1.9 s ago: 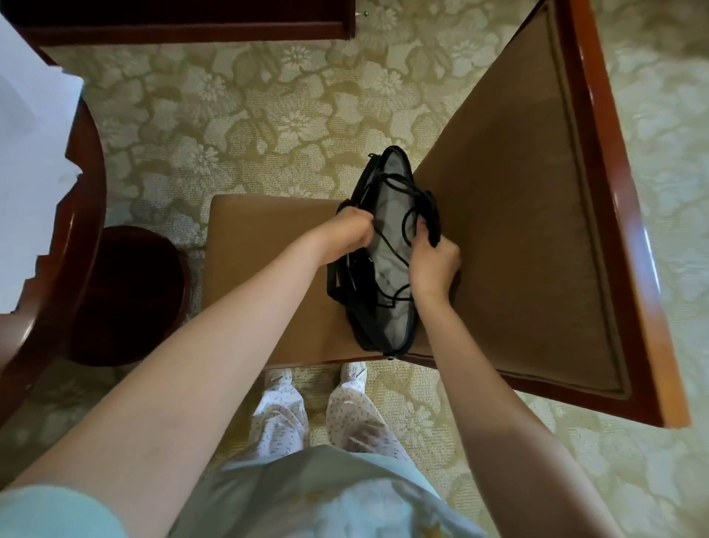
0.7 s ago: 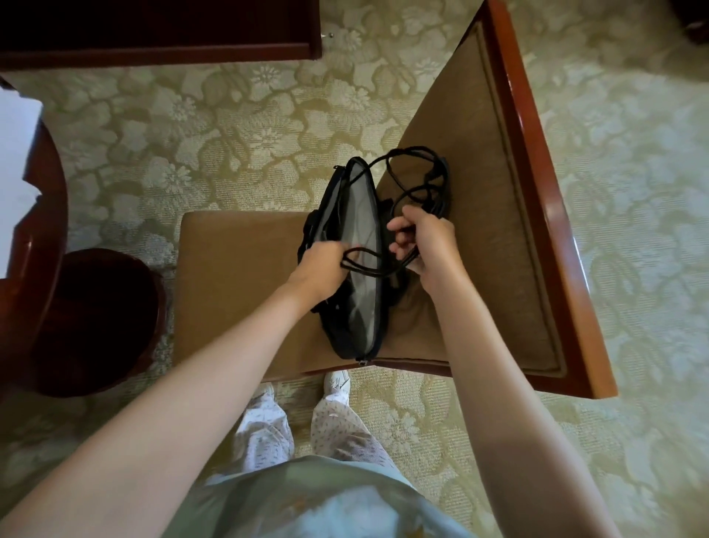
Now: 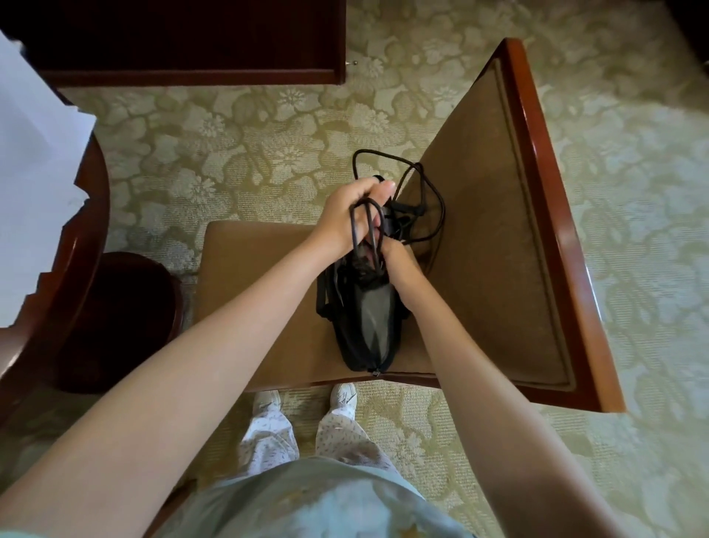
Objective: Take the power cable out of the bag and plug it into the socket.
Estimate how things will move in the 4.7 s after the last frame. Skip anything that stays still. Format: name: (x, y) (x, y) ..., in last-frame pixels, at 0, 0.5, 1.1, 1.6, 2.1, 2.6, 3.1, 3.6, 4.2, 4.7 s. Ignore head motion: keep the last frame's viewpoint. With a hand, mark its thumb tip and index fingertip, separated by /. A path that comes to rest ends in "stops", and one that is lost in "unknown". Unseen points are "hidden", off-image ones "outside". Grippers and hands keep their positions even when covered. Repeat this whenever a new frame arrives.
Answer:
black power cable with adapter: (393, 211) (404, 193) (376, 219) (386, 222) (416, 225) (421, 213) (400, 194) (414, 188) (379, 193) (348, 108)
black laptop bag with grey lining: (363, 297) (372, 287) (367, 297) (361, 307) (367, 286) (366, 278) (361, 288) (365, 284) (360, 297) (360, 297)
left hand: (392, 183)/(378, 212) (374, 289)/(371, 236) (353, 256)/(363, 257) (351, 277)/(377, 287) (358, 262)/(349, 250) (335, 208)/(340, 236) (357, 151)/(350, 186) (366, 313)/(370, 320) (346, 148)/(342, 157) (300, 86)/(311, 85)
right hand: (367, 235)/(362, 241) (398, 183)/(408, 196) (366, 219)/(375, 241) (366, 243)/(361, 233) (409, 230)/(410, 225) (423, 225)/(418, 214) (407, 220)/(388, 211) (424, 194)/(426, 196) (394, 208)/(379, 213) (372, 112)/(362, 123)

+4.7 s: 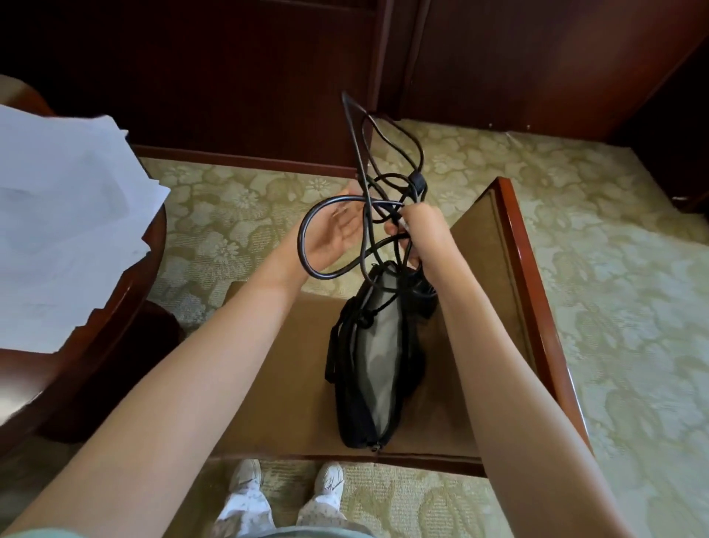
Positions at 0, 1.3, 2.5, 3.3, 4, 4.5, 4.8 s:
black power cable with adapter: (383, 216) outside outside outside outside outside outside
left hand: (350, 197)/(359, 198) outside outside outside outside outside outside
right hand: (400, 220)/(393, 228) outside outside outside outside outside outside

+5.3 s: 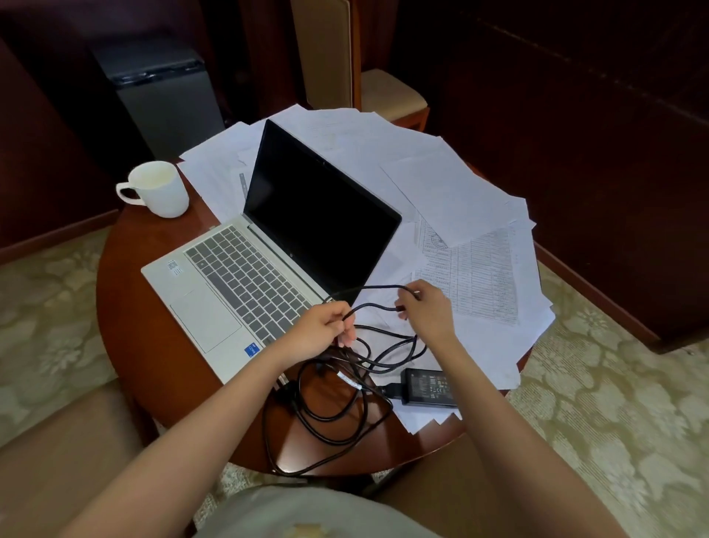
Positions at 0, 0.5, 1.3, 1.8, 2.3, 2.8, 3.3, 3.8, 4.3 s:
black power cable with adapter: (366, 372) (366, 374) (372, 382) (378, 388) (379, 384) (379, 385) (379, 391) stops
left hand: (341, 322)/(350, 332) (346, 307)/(355, 312) (344, 335)/(353, 323) (346, 348)/(361, 347) (343, 336)/(344, 326) (339, 333)/(348, 332) (342, 348)/(353, 341) (340, 352)/(353, 335) (342, 344)/(349, 338)
right hand: (401, 291)/(397, 293) (357, 313)/(358, 270) (374, 306)/(366, 311) (391, 325)/(363, 314) (382, 326)/(368, 324) (354, 328)/(345, 328) (366, 316)/(355, 316) stops

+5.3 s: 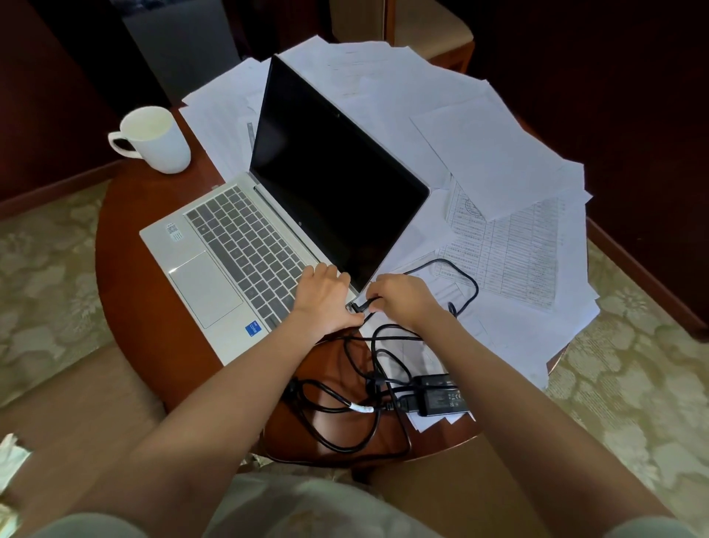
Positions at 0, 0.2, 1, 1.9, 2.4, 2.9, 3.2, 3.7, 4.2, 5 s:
black power cable with adapter: (388, 383) (387, 382) (389, 383) (402, 409) (446, 369) (490, 311) (488, 302) (487, 305) (488, 310) (558, 183)
left hand: (365, 309)/(341, 278) (365, 305)/(343, 276) (366, 310)/(357, 312) (399, 409)/(384, 401) (456, 364)/(448, 365) (483, 288)/(489, 246) (399, 327)/(393, 303) (427, 404)/(412, 338) (407, 406)/(411, 351) (541, 167)/(567, 154)
right hand: (370, 296)/(365, 290) (368, 293)/(366, 290) (429, 319)/(406, 315) (451, 426)/(416, 380) (473, 385)/(476, 334) (499, 329)/(533, 279) (494, 325)/(531, 287) (494, 328)/(524, 297) (485, 327)/(520, 296) (572, 204)/(574, 200)

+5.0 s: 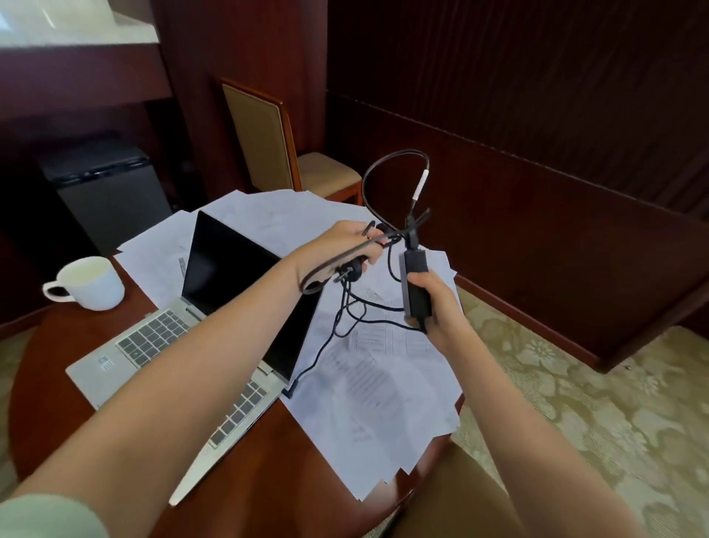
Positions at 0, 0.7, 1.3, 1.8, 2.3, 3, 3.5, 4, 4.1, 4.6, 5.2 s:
black power cable with adapter: (388, 266) (281, 184) (237, 167) (228, 164) (210, 172) (196, 176) (183, 186) (188, 186) (194, 187) (197, 205) (203, 231)
left hand: (374, 258)/(385, 250) (300, 152)/(299, 170) (246, 137)/(235, 147) (225, 129)/(218, 140) (213, 144)/(208, 155) (204, 144)/(207, 156) (198, 149)/(187, 177) (202, 129)/(186, 153) (200, 125)/(197, 157) (195, 155)/(183, 166) (173, 218)/(167, 221)
right hand: (400, 277)/(402, 275) (287, 186)/(290, 184) (282, 227)/(286, 219) (260, 243)/(268, 240) (232, 195)/(224, 186) (213, 208)/(212, 206) (165, 170)/(199, 163) (175, 185)/(207, 151) (175, 188)/(206, 151) (176, 213)/(190, 207) (179, 230)/(196, 225)

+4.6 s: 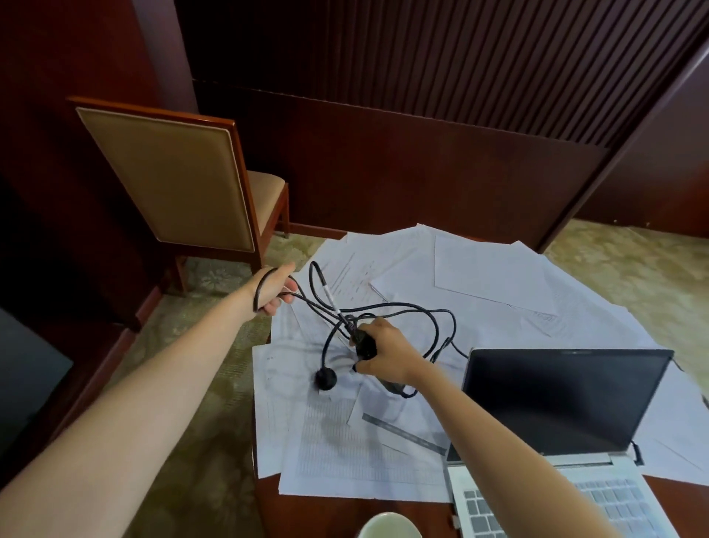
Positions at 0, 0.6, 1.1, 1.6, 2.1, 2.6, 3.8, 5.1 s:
black power cable with adapter: (357, 333) (352, 359) (360, 364) (360, 367) (365, 334) (352, 337) (333, 361) (346, 364)
left hand: (295, 262)/(294, 289) (290, 369)/(295, 379) (268, 338)/(277, 338) (324, 376)/(330, 332) (356, 338)/(344, 303) (347, 304)/(327, 300) (306, 341)/(304, 329) (335, 368)/(343, 329)
right hand: (355, 365)/(352, 342) (342, 382)/(342, 358) (408, 369)/(418, 351) (385, 401)/(385, 366) (406, 332)/(387, 317) (431, 338)/(428, 329) (334, 404)/(323, 394) (343, 346)/(349, 363)

